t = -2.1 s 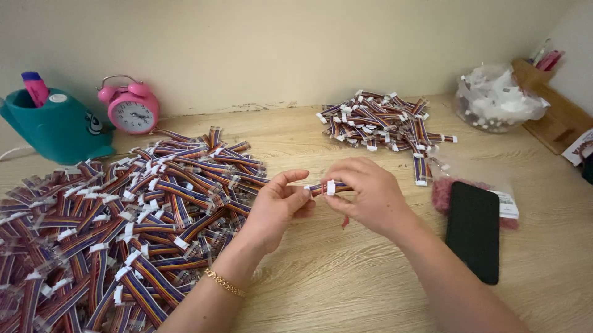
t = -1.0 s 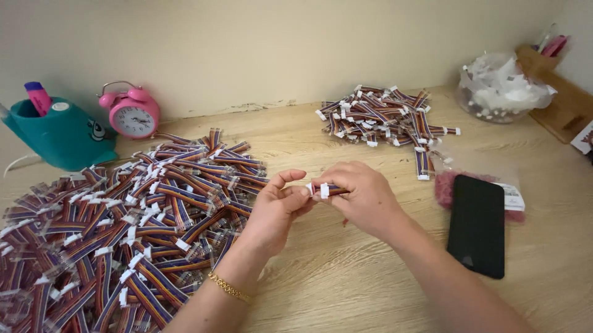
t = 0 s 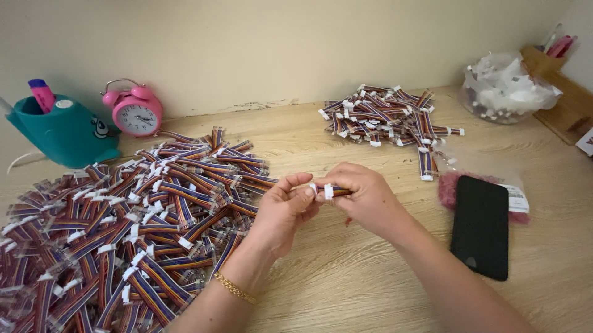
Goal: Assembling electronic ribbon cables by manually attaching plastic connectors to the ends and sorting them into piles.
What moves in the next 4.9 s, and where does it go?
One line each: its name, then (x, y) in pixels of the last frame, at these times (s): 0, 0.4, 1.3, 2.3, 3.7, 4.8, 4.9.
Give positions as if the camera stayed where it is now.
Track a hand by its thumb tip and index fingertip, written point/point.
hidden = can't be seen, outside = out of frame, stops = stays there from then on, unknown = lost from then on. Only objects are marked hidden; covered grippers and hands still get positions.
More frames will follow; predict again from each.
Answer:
striped ribbon cable with white connector: (320, 190) (317, 181) (333, 175) (324, 183) hidden hidden hidden
striped ribbon cable with white connector: (340, 191) (337, 181) (322, 189) (324, 188) (347, 123) (414, 158) (412, 157)
left hand: (312, 192)/(308, 178) (304, 183)/(305, 170) (311, 187)/(317, 178) (314, 186)/(320, 176) (309, 192)/(312, 173) (298, 205)/(307, 196) (316, 195)/(313, 193)
right hand: (321, 202)/(316, 193) (335, 181)/(328, 177) (327, 186)/(331, 196) (328, 184)/(335, 200) (334, 129)/(349, 119) (409, 165)/(423, 164) (424, 161)/(423, 167)

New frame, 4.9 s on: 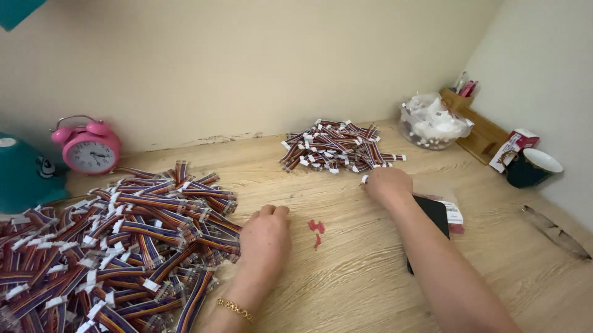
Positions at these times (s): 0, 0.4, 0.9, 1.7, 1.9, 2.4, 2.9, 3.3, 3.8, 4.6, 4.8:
striped ribbon cable with white connector: (367, 180) (351, 179) (316, 184) (335, 175) (331, 174) (329, 177) (321, 182) (336, 174) (330, 176) (319, 198) (317, 204)
striped ribbon cable with white connector: hidden (354, 196) (314, 206) (292, 185) (301, 194) (303, 186) (296, 191) (296, 185) (297, 193) (299, 207) (302, 213)
left hand: (284, 221)/(282, 220) (284, 217)/(288, 201) (312, 223)/(298, 198) (277, 210)/(273, 192) (283, 213)/(281, 195) (285, 205)/(283, 197) (282, 206)/(278, 199) (273, 199)/(274, 188) (275, 201)/(274, 191) (282, 204)/(286, 192) (283, 205)/(286, 194)
right hand: (377, 183)/(376, 189) (349, 191)/(353, 179) (301, 201)/(310, 186) (321, 180)/(324, 163) (312, 179)/(315, 181) (300, 190)/(306, 178) (298, 188)/(305, 177) (310, 168)/(320, 176) (304, 181)/(312, 174) (306, 214)/(302, 211) (295, 223)/(302, 222)

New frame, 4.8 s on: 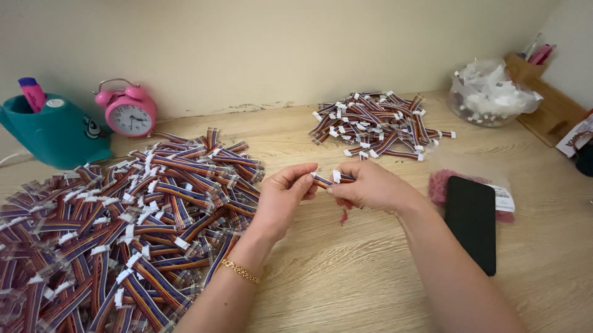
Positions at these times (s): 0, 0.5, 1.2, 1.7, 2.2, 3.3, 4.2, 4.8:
striped ribbon cable with white connector: (347, 178) (343, 175) (360, 172) (348, 203) (354, 187) (351, 169) (332, 179) (329, 179)
striped ribbon cable with white connector: (329, 186) (337, 192) (309, 165) (315, 170) (316, 170) (329, 181) (313, 176) (309, 176)
left hand: (311, 177)/(314, 165) (314, 177)/(316, 169) (279, 163)/(279, 154) (289, 167)/(289, 159) (291, 170)/(290, 163) (306, 173)/(306, 166) (312, 178)/(305, 168) (308, 177)/(302, 172)
right hand: (322, 195)/(329, 195) (321, 191)/(325, 193) (346, 186)/(357, 187) (345, 226)/(341, 214) (346, 202)/(343, 197) (329, 176)/(328, 169) (316, 187)/(312, 168) (313, 187)/(311, 169)

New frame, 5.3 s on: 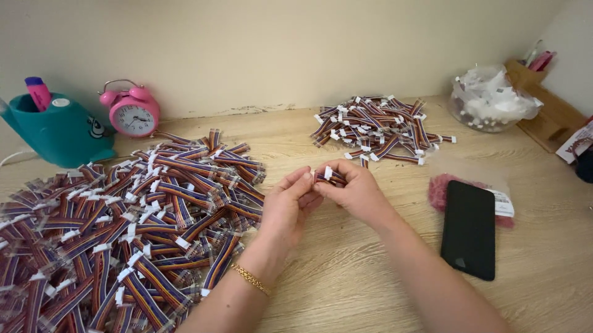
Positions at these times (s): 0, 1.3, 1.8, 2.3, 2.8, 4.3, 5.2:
striped ribbon cable with white connector: (337, 178) (339, 180) (334, 181) (333, 181) (332, 183) (367, 165) (353, 167)
striped ribbon cable with white connector: (364, 164) (364, 164) (364, 164) (364, 164) (364, 164) (368, 186) (328, 179)
left hand: (311, 173)/(309, 169) (308, 178)/(307, 171) (309, 179)/(307, 170) (310, 179)/(312, 170) (312, 181)/(316, 172) (196, 125)/(192, 111) (301, 167)/(306, 161)
right hand: (317, 189)/(318, 172) (315, 189)/(317, 174) (315, 190)/(314, 174) (324, 180)/(331, 187) (326, 182)/(328, 188) (351, 174)/(383, 186) (322, 183)/(325, 191)

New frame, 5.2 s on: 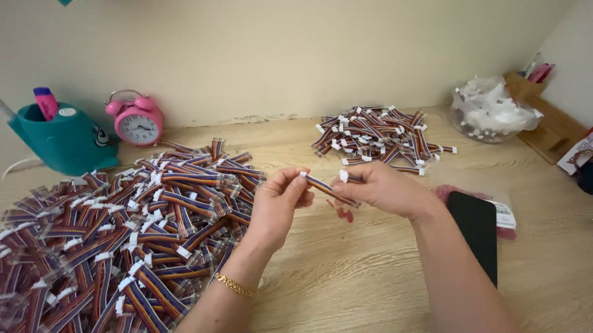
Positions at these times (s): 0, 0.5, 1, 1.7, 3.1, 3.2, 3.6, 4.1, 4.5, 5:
striped ribbon cable with white connector: (354, 179) (360, 161) (333, 196) (333, 175) (334, 178) (334, 179) (334, 183) (332, 183) (328, 185) (335, 183)
striped ribbon cable with white connector: (329, 190) (321, 175) (305, 164) (312, 169) (312, 183) (313, 185) (314, 184) (312, 183) (310, 186) (315, 184)
left hand: (302, 178)/(307, 171) (297, 178)/(301, 176) (282, 174)/(283, 174) (292, 177)/(293, 175) (304, 182)/(303, 176) (307, 183)/(307, 176) (309, 183)/(308, 180) (310, 183)/(306, 178) (307, 187)/(300, 176) (308, 184)/(307, 179)
right hand: (324, 194)/(327, 202) (339, 166)/(346, 177) (329, 205)/(340, 207) (319, 189)/(318, 185) (314, 192)/(316, 178) (317, 191)/(319, 179) (315, 193)/(315, 181) (313, 195)/(311, 180) (307, 196)/(310, 179) (313, 193)/(312, 182)

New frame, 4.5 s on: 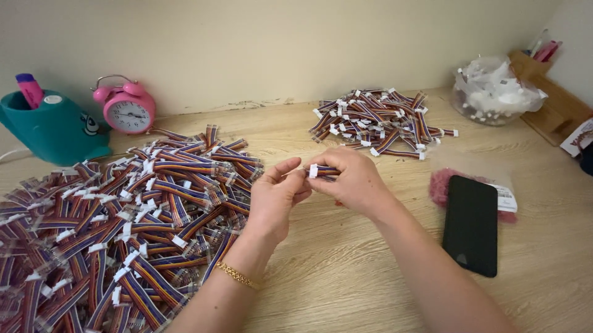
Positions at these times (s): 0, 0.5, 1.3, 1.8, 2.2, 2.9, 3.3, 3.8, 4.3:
striped ribbon cable with white connector: (326, 171) (332, 169) (324, 165) (319, 172) (315, 172) (357, 147) (375, 149) (380, 135) (345, 160)
striped ribbon cable with white connector: (307, 172) (312, 170) (304, 166) (306, 170) (305, 171) (269, 148) hidden hidden hidden
left hand: (304, 173)/(298, 162) (305, 171)/(304, 166) (291, 165)/(291, 156) (300, 169)/(302, 161) (302, 168)/(303, 159) (242, 136)/(241, 125) (184, 128)/(176, 111) (321, 180)/(320, 150) (297, 155)/(296, 152)
right hand: (304, 183)/(307, 166) (310, 179)/(309, 168) (322, 160)/(319, 169) (315, 171)/(319, 176) (313, 170)/(314, 175) (351, 163)/(346, 151) (361, 154)/(380, 147) (369, 142)/(377, 135) (321, 180)/(322, 164)

